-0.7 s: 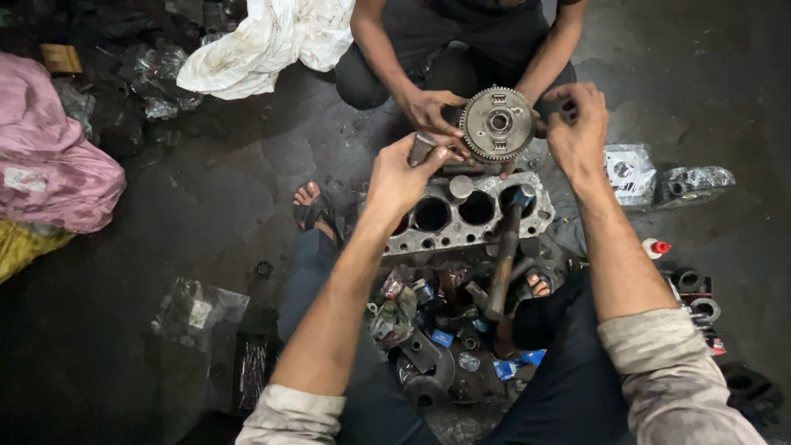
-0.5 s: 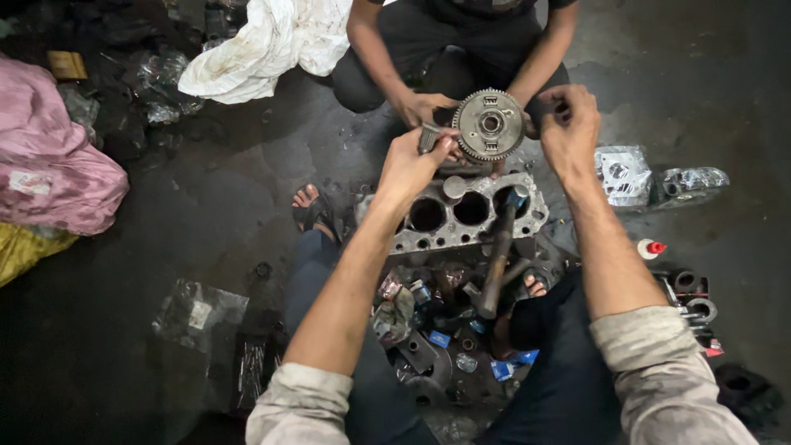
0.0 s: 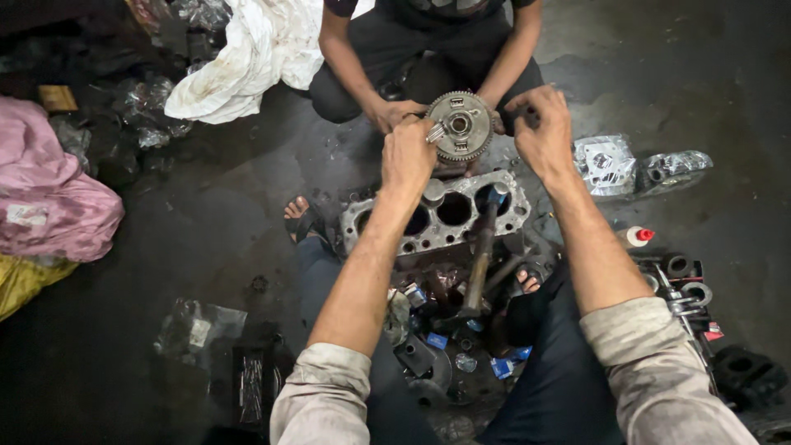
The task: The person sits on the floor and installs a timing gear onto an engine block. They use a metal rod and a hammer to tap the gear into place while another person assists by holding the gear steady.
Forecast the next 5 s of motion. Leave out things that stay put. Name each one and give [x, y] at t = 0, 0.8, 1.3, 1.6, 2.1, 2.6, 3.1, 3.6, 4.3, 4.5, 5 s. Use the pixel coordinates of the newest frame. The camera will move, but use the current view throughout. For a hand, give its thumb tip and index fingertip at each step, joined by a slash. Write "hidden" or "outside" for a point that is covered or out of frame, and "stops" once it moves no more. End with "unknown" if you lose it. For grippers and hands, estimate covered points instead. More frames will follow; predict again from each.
short metal rod: [434, 132] [444, 132] [444, 154] [443, 147] [412, 227] [397, 232] stops
left hand: [429, 139]/[434, 122] [434, 133]/[440, 119] [437, 160]/[440, 151] [444, 151]/[441, 138] [417, 246]/[408, 225] [404, 252]/[392, 235] [401, 254]/[391, 234] [399, 253]/[390, 236] [399, 247]/[379, 237] stops

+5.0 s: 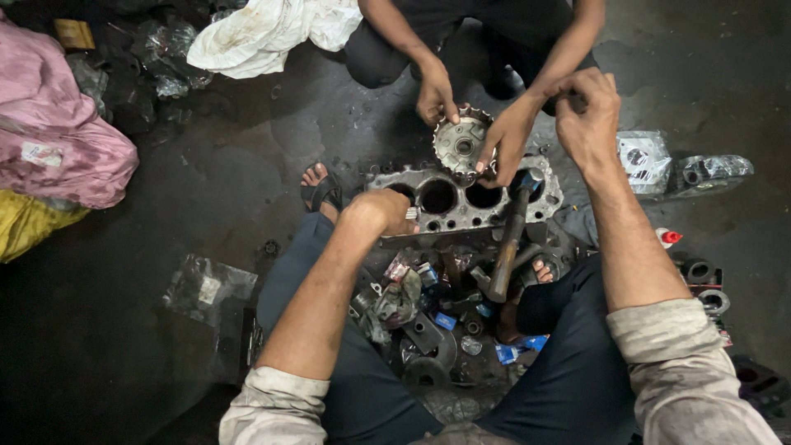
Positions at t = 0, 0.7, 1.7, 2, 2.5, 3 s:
short metal rod: [410, 213] [450, 141] [466, 148] [461, 146] [465, 153] [394, 116]
hammer with blue head: [512, 234] [512, 234] [506, 232] [530, 239] [728, 126] [562, 205]
left hand: [416, 232]/[392, 219] [448, 163]/[449, 154] [458, 156]/[465, 138] [454, 155]/[462, 136] [452, 163]/[469, 139] [409, 117]/[410, 105]
right hand: [568, 100]/[555, 91] [568, 119]/[556, 113] [499, 203]/[519, 198] [514, 199]/[541, 178] [619, 149]/[625, 109] [552, 165]/[553, 174]

